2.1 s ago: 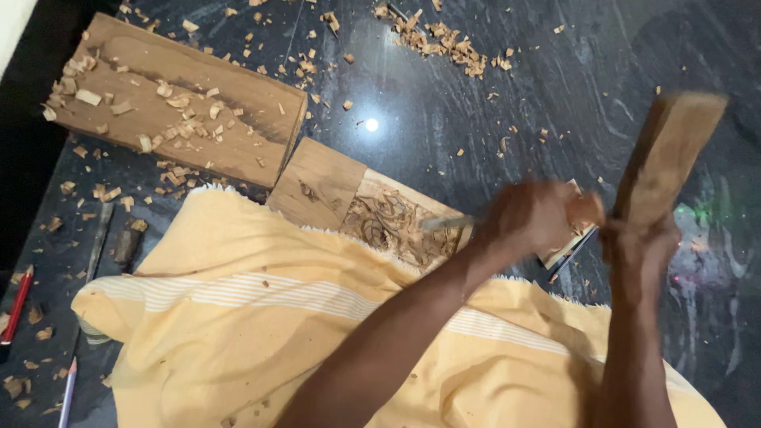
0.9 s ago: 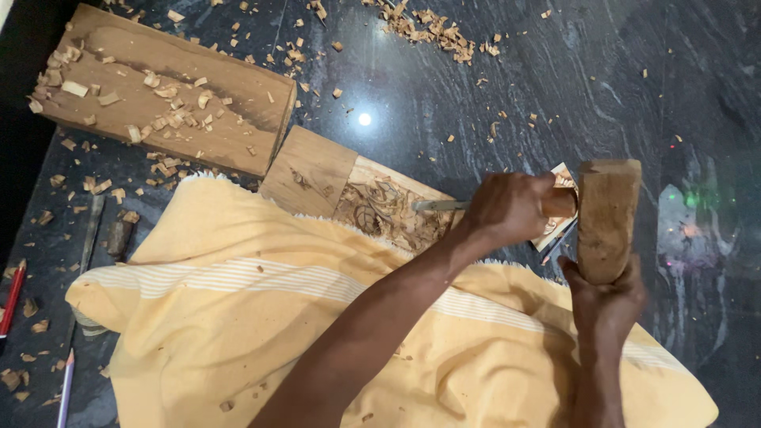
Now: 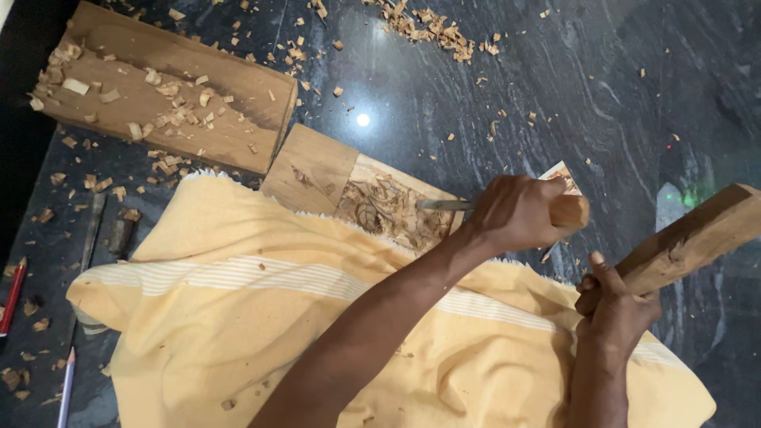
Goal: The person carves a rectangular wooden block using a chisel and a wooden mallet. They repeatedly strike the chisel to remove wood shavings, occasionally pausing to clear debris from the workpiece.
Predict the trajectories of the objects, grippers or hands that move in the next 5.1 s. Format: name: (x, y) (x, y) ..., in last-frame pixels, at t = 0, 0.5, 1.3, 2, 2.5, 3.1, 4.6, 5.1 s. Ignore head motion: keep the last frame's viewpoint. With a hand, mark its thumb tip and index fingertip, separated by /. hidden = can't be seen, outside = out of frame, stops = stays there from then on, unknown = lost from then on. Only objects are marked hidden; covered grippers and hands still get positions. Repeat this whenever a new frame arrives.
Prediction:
wood-handled metal chisel: (503, 208) (499, 205) (498, 201) (497, 203) (497, 200) (488, 196) (494, 197) (490, 189)
wooden mallet: (675, 247) (670, 240) (612, 223) (665, 234) (633, 219) (662, 205) (650, 225) (678, 199)
left hand: (575, 227)/(557, 199) (568, 223)/(549, 195) (557, 214)/(552, 185) (540, 212)/(546, 195) (535, 206)/(546, 191) (531, 199)/(541, 181) (540, 208)/(545, 184) (537, 190)/(533, 171)
right hand: (598, 257)/(617, 268) (584, 255)/(611, 262) (573, 253)/(610, 251) (574, 252)/(595, 259) (561, 249)/(575, 256) (575, 237)/(600, 237) (574, 256)/(605, 258) (586, 231)/(615, 232)

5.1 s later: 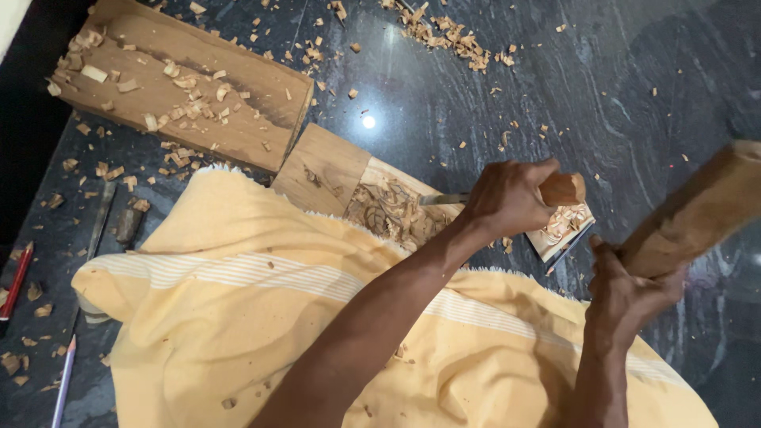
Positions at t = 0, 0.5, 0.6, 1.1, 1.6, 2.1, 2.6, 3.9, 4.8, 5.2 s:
wood-handled metal chisel: (503, 195) (529, 208) (518, 209) (503, 202) (502, 198) (502, 193) (501, 194) (498, 203) (567, 278) (555, 244)
wooden mallet: (688, 216) (670, 232) (673, 243) (675, 241) (618, 218) (641, 216) (646, 224) (648, 234) (721, 319) (697, 315)
left hand: (550, 199)/(547, 180) (564, 234)/(577, 206) (565, 231)/(570, 203) (544, 215)/(554, 193) (540, 199)/(553, 186) (541, 186)/(556, 164) (540, 193)/(553, 162) (542, 202)/(555, 185) (631, 304)/(640, 272) (601, 271)/(622, 244)
right hand: (596, 242)/(623, 245) (585, 256)/(622, 255) (587, 269)/(630, 259) (590, 264)/(627, 264) (562, 251)/(596, 239) (570, 250)/(602, 240) (572, 255)/(603, 251) (577, 256)/(611, 252) (655, 322)/(655, 330) (642, 318)/(644, 322)

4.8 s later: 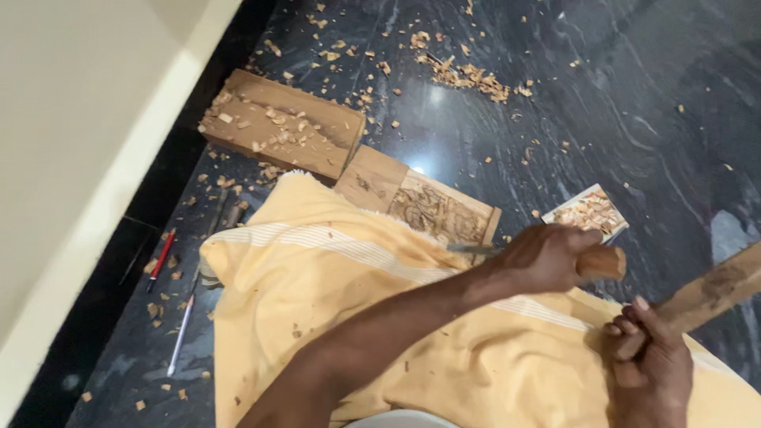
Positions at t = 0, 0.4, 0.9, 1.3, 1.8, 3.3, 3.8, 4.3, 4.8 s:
wood-handled metal chisel: (536, 256) (526, 229) (520, 224) (519, 219) (522, 222) (518, 218) (514, 216) (511, 211) (509, 209)
wooden mallet: (702, 297) (682, 297) (669, 286) (672, 290) (649, 255) (609, 251) (639, 246) (661, 240) (637, 225)
left hand: (593, 275)/(598, 246) (571, 251)/(580, 223) (560, 232)/(565, 214) (562, 229)/(564, 204) (557, 231)/(564, 210) (549, 224)/(556, 207) (545, 221)/(555, 204) (545, 216)/(554, 195) (536, 208)/(548, 191)
right hand: (639, 304)/(641, 313) (629, 302)/(633, 307) (612, 300)/(621, 304) (607, 301)/(621, 309) (582, 277)/(606, 280) (557, 282)/(584, 276) (579, 277)/(600, 276) (581, 261)/(609, 266) (589, 253)/(620, 233)

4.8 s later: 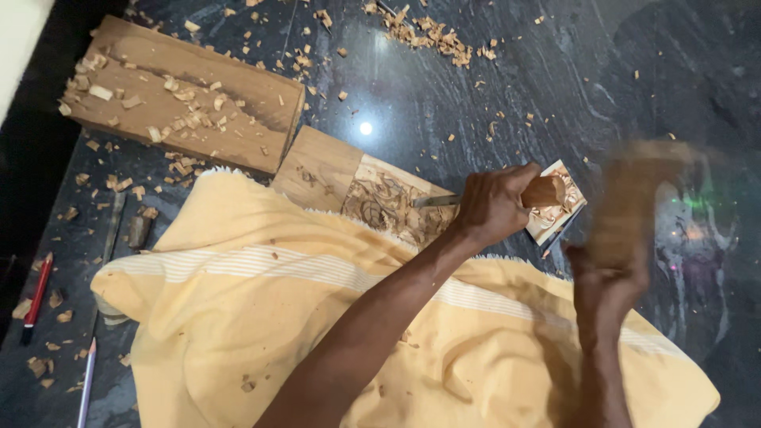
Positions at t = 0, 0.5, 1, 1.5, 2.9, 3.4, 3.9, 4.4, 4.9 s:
wood-handled metal chisel: (489, 196) (481, 190) (459, 185) (498, 210) (485, 193) (543, 246) (505, 217) stops
wooden mallet: (625, 214) (595, 197) (585, 203) (644, 255) (626, 202) (668, 255) (666, 268) (663, 257) (618, 249)
left hand: (519, 195)/(533, 177) (521, 186)/(524, 167) (504, 184)/(508, 159) (562, 226)/(554, 197) (524, 195)/(532, 173) (607, 289)/(589, 255) (554, 226)/(555, 211) (549, 223)/(556, 209) (540, 222)/(551, 212)
right hand: (573, 243)/(607, 222) (594, 218)/(607, 211) (567, 228)/(602, 231) (567, 276)/(589, 279) (570, 238)/(608, 220) (593, 293)/(610, 275) (593, 282)/(608, 291) (585, 275)/(609, 279) (554, 281)/(576, 281)

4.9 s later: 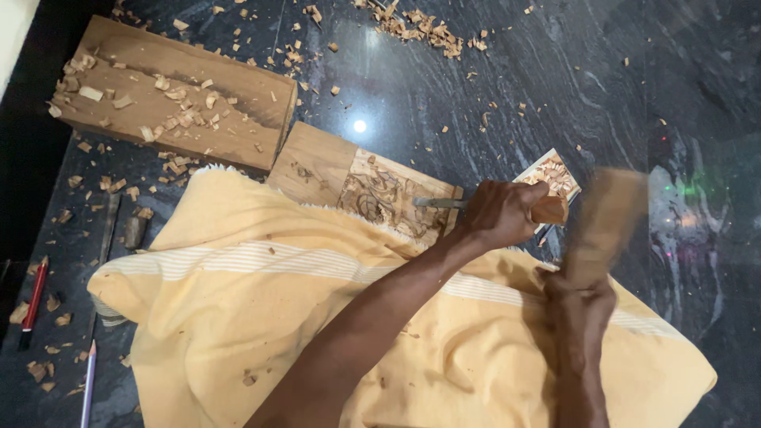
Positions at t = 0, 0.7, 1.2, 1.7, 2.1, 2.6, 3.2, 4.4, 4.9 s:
wood-handled metal chisel: (490, 207) (490, 206) (489, 203) (486, 201) (480, 197) (502, 233) (499, 222) (492, 215) (493, 216)
wooden mallet: (601, 234) (581, 235) (603, 235) (591, 224) (594, 221) (664, 257) (655, 252) (585, 247) (593, 246)
left hand: (526, 210)/(535, 201) (525, 211)/(534, 201) (532, 208)/(533, 196) (523, 203)/(530, 194) (529, 199)/(523, 185) (565, 259)/(552, 237) (560, 242)/(543, 223) (535, 224)/(540, 213) (533, 223)/(542, 210)
right hand: (541, 268)/(561, 267) (532, 276)/(552, 269) (541, 265)/(564, 260) (545, 263)/(576, 247) (551, 254)/(583, 247) (583, 280)/(609, 281) (580, 276)/(607, 280) (544, 290)/(560, 281) (553, 297)/(569, 283)

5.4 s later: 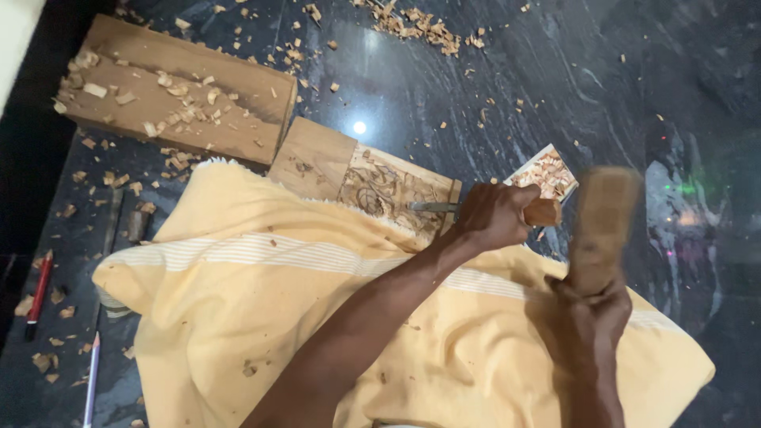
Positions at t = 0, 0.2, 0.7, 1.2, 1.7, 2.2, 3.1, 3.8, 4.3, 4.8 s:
wooden mallet: (601, 235) (582, 238) (603, 230) (618, 223) (626, 233) (636, 240) (613, 227) (584, 226) (607, 225) (593, 215)
left hand: (521, 217)/(527, 207) (521, 214)/(528, 204) (523, 211)/(526, 200) (519, 209)/(518, 197) (524, 221)/(541, 213) (523, 218)/(530, 200) (532, 210)/(539, 200) (525, 203)/(530, 196) (524, 202)/(531, 193) (526, 201)/(525, 191)
right hand: (553, 279)/(579, 264) (538, 279)/(560, 259) (554, 268)/(580, 257) (555, 256)/(590, 247) (556, 267)/(594, 257) (561, 268)/(597, 260) (555, 267)/(577, 257) (533, 270)/(559, 258) (545, 259)/(567, 254) (547, 256)/(582, 234)

